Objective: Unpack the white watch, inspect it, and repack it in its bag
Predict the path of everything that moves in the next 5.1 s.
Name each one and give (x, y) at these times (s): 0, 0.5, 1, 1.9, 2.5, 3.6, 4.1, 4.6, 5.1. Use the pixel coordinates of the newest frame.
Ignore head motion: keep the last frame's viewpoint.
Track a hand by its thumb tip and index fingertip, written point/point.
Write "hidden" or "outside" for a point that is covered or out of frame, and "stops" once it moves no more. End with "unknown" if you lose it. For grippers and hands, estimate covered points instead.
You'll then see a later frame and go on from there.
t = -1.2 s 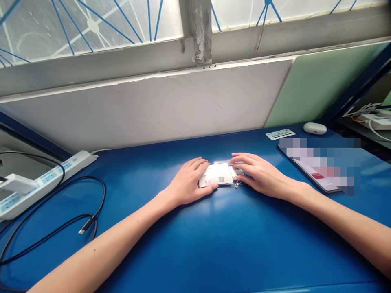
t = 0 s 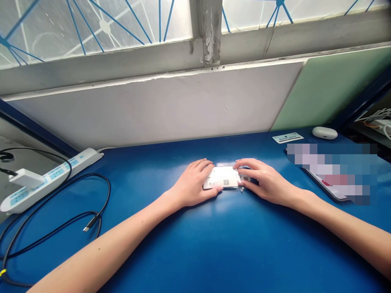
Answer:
right hand: (240, 181)/(236, 179) (242, 179)/(234, 174) (244, 177)/(236, 173) (249, 177)/(241, 174) (241, 185)/(234, 173) (242, 186)/(234, 173) (244, 187)/(238, 175) (247, 186)/(241, 175) (250, 171)/(245, 167)

